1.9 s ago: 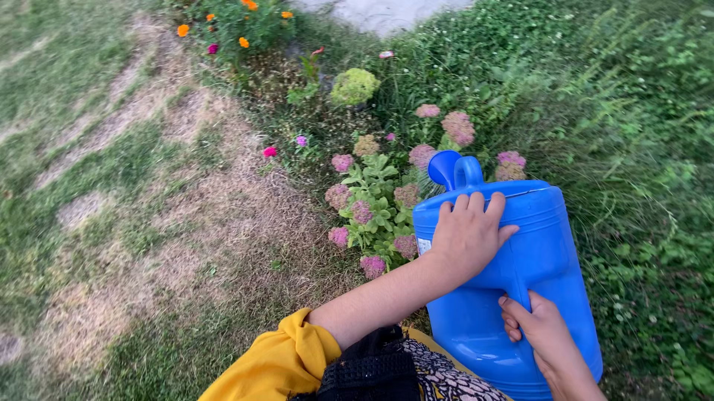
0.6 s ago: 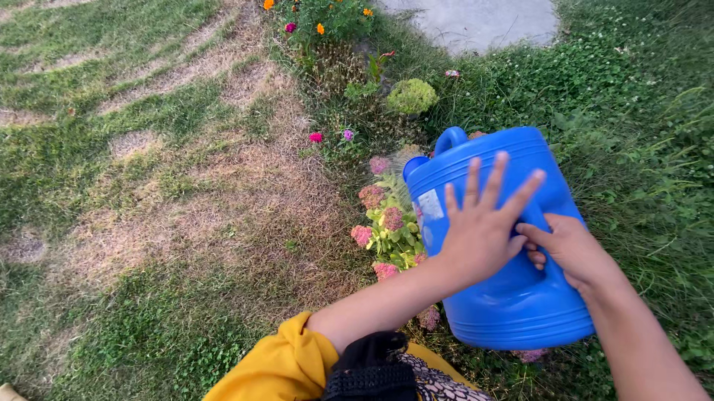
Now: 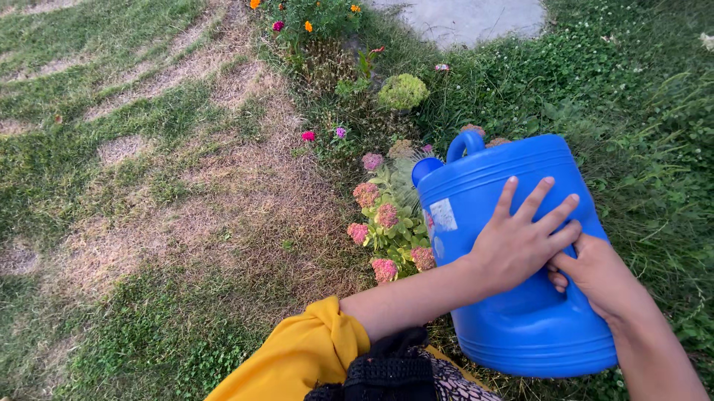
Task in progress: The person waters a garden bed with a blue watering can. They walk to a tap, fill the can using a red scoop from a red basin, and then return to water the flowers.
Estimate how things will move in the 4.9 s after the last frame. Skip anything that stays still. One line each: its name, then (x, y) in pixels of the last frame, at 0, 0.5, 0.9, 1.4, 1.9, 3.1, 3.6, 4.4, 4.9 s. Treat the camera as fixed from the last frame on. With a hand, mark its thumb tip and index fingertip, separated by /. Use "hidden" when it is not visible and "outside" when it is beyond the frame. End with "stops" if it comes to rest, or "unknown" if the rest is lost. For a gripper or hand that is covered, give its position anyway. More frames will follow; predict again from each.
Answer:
blue watering can: (515, 254) (527, 309) (552, 353) outside outside (569, 273) (563, 325) (585, 334) (563, 303)
left hand: (555, 250)/(573, 226) (573, 314)/(582, 281) (586, 356)/(603, 333) outside outside (602, 219)/(592, 156) (581, 286)/(576, 222) (592, 274)/(591, 243) (545, 228)/(541, 215)
right hand: (546, 257)/(548, 260) (554, 315)/(565, 315) (569, 375)/(580, 364) outside outside (590, 282)/(594, 282) (579, 338)/(584, 338) (610, 344)/(638, 330) (589, 305)/(607, 286)

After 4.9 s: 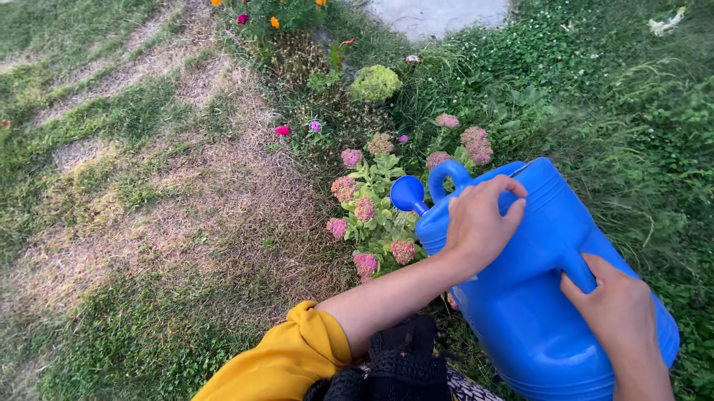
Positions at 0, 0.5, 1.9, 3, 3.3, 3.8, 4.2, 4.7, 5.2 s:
blue watering can: (541, 276) (542, 208) (643, 237) (291, 260) (138, 400) outside outside hidden hidden
left hand: (522, 206)/(518, 194) (479, 167)/(473, 162) (503, 145)/(524, 150) (248, 271)/(183, 254) outside outside outside unknown
right hand: (564, 276)/(578, 258) (563, 201)/(566, 171) (652, 216)/(659, 188) (314, 245)/(302, 224) (190, 343)/(181, 331) outside outside outside unknown

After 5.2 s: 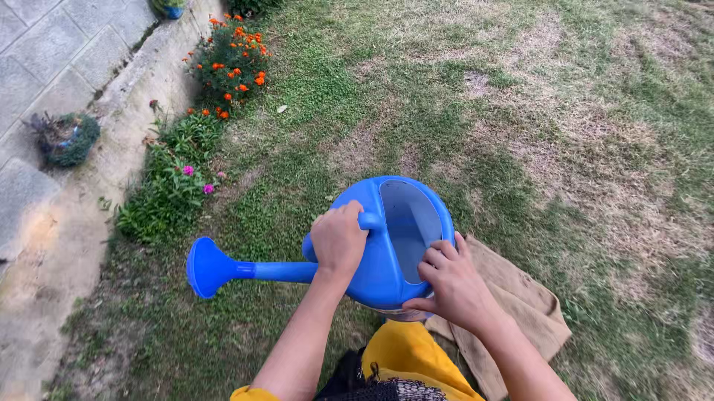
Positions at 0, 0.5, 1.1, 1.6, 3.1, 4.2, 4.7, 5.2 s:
blue watering can: (385, 245) (379, 123) (372, 33) outside outside outside outside outside
left hand: (361, 220)/(359, 210) (362, 110)/(358, 102) (360, 24)/(359, 19) outside outside outside outside outside
right hand: (409, 311)/(426, 278) (399, 158)/(410, 137) (384, 55)/(394, 40) (390, 3)/outside outside outside outside outside

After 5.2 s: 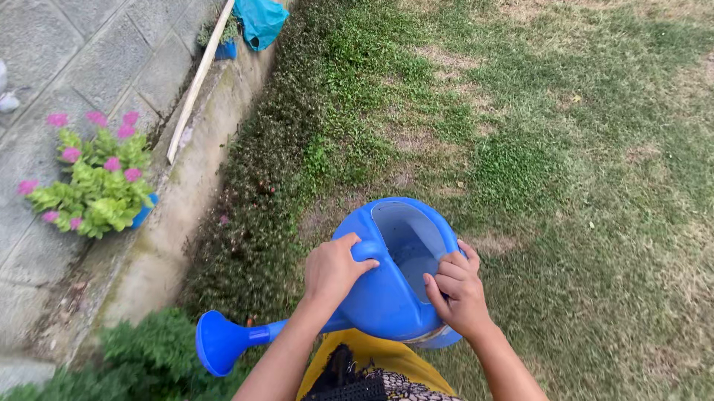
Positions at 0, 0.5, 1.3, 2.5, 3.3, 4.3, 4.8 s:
blue watering can: (393, 271) (370, 118) outside outside outside outside outside
left hand: (376, 264)/(358, 244) (360, 116)/(349, 105) outside outside outside outside outside
right hand: (426, 277)/(437, 291) (396, 117)/(401, 127) outside/(421, 0) outside outside outside outside

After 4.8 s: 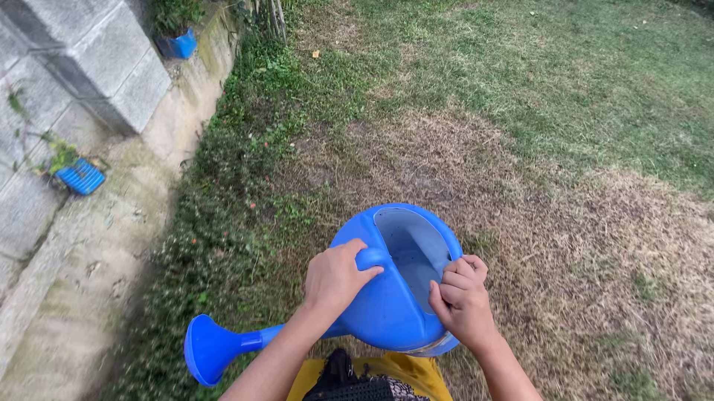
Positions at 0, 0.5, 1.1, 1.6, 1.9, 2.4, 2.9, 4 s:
blue watering can: (394, 278) (424, 120) (421, 25) outside outside outside outside outside
left hand: (381, 271)/(364, 252) (412, 116)/(399, 107) (411, 24)/(400, 19) outside outside outside outside outside
right hand: (428, 284)/(441, 298) (448, 119)/(457, 126) (439, 20)/(446, 25) outside outside outside outside outside

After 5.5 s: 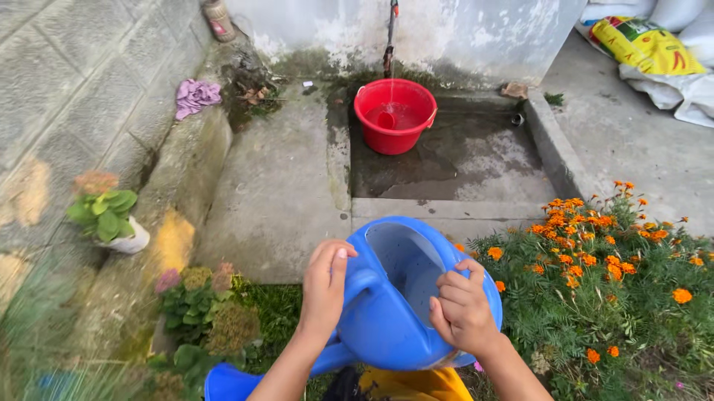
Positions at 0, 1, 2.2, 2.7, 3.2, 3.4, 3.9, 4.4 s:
blue watering can: (407, 294) (357, 29) outside (322, 6) (331, 68) (331, 75) (336, 80) (339, 77)
left hand: (341, 251)/(350, 256) (330, 46)/(313, 38) outside (316, 10)/(312, 8) (327, 68)/(323, 67) (327, 73)/(324, 72) (331, 79)/(329, 74) (335, 75)/(333, 72)
right hand: (431, 297)/(442, 310) (366, 23)/(371, 26) outside (334, 7)/(337, 9) (380, 93)/(382, 90) (395, 117)/(402, 116) (392, 128)/(392, 131) (397, 125)/(404, 123)

